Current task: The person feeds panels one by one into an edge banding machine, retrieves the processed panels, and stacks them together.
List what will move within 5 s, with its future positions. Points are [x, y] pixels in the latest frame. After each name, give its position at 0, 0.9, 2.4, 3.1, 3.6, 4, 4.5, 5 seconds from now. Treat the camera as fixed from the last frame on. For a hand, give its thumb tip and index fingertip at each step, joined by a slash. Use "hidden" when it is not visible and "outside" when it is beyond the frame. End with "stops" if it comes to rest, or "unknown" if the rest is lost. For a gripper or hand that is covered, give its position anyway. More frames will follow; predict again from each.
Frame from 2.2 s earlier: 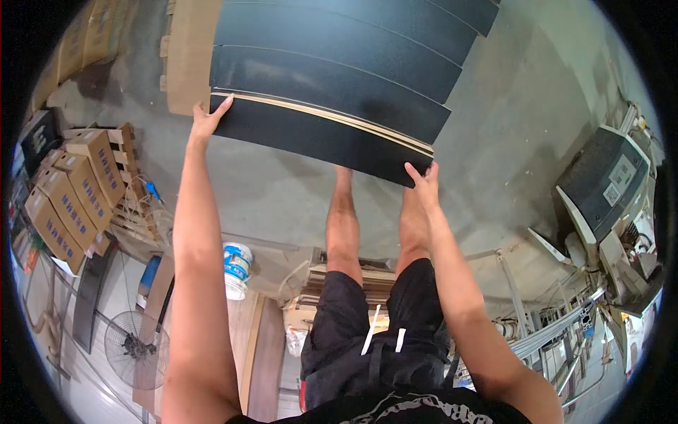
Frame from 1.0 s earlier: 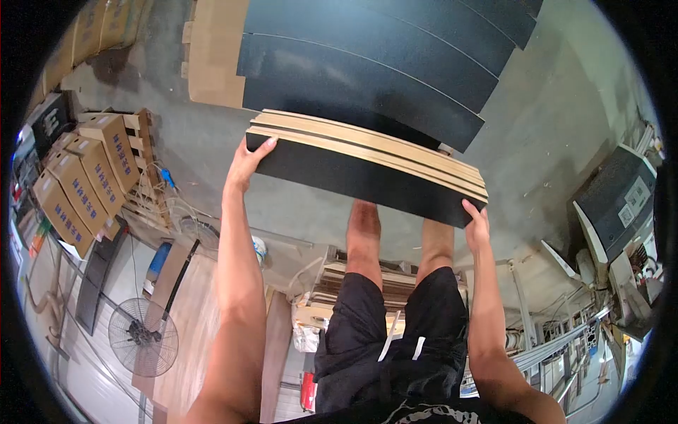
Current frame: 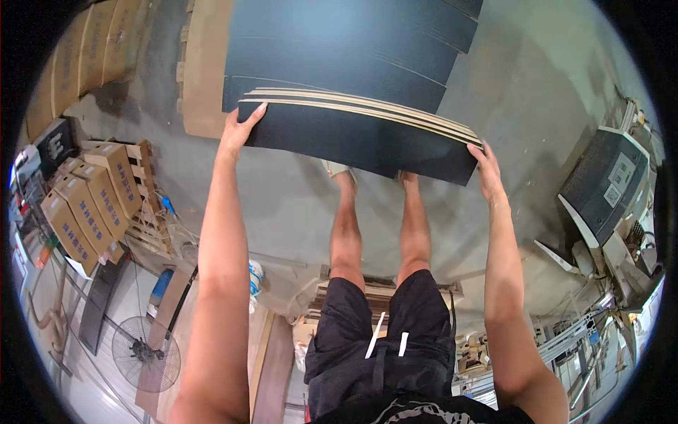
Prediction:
stack of black panels: [362, 132] [354, 163] hidden hidden hidden hidden hidden hidden
left hand: [261, 107]/[241, 109] [338, 176]/[351, 167] unknown
right hand: [471, 145]/[476, 139] [430, 210]/[434, 182] unknown

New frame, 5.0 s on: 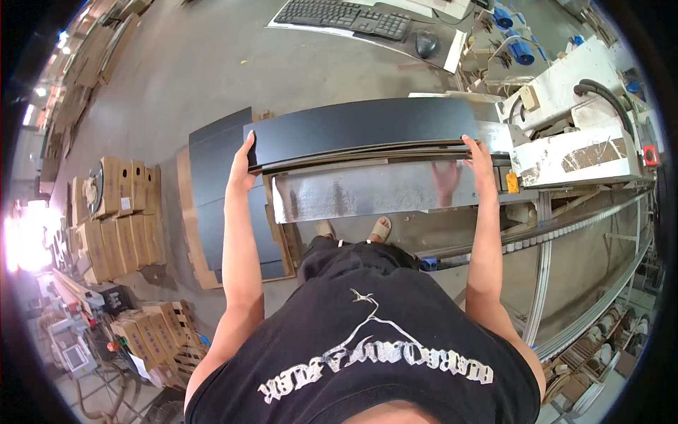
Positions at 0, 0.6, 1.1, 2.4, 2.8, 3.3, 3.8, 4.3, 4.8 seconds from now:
single black panel: hidden hidden [347, 130] [376, 199] [385, 191] [382, 183] [381, 181] [392, 182] [403, 185]
left hand: [252, 134]/[263, 138] [248, 136]/[255, 140] [239, 145]/[238, 138] [268, 209]/[260, 201] [291, 232]/[273, 206] [285, 217]/[271, 197] [278, 211]/[273, 209] [286, 203]/[285, 208] [305, 206]/[302, 210]
right hand: [467, 138]/[467, 142] [462, 134]/[474, 131] [455, 144]/[473, 143] [461, 215]/[467, 209] [434, 219]/[440, 209] [423, 207]/[429, 199] [391, 208]/[401, 200] [404, 204]/[407, 200] [413, 205]/[413, 203]

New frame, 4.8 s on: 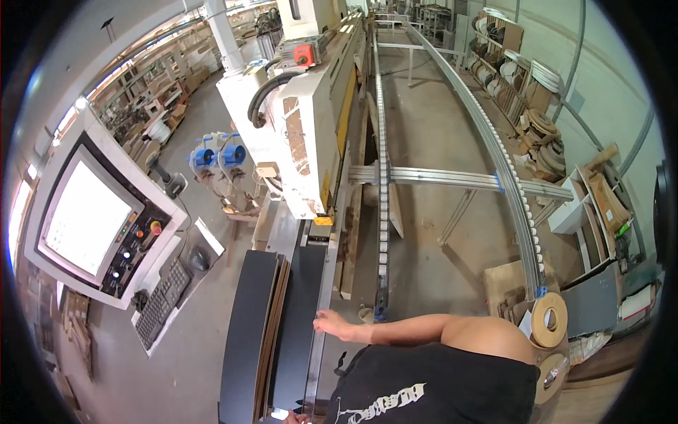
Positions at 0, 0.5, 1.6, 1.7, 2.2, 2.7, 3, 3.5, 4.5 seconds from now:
single black panel: [298, 326] [298, 326] [298, 325] [297, 327] [295, 331] [294, 340] [295, 349] [310, 401] [238, 356]
left hand: [294, 404]/[299, 406] [295, 395]/[300, 398] [295, 397]/[297, 398] [295, 400]/[296, 401] [299, 409]/[280, 410] [313, 418]/[286, 413] outside/[291, 423] outside outside
right hand: [315, 324]/[316, 322] [316, 323]/[319, 325] [315, 324]/[318, 326] [315, 325]/[316, 324] [317, 327]/[316, 317] [320, 270]/[323, 247] [320, 280]/[319, 266] [339, 337]/[342, 330] [279, 287]/[277, 270]

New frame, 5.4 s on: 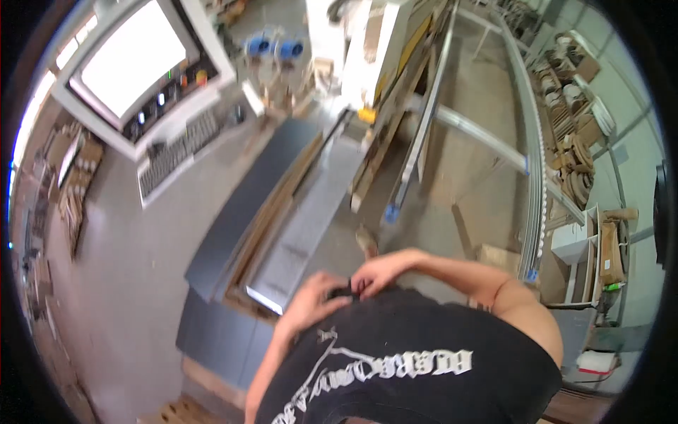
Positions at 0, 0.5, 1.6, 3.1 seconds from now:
right hand: [365, 300]/[360, 296] [369, 299]/[364, 292] [355, 289]/[346, 283] [359, 294]/[359, 295]

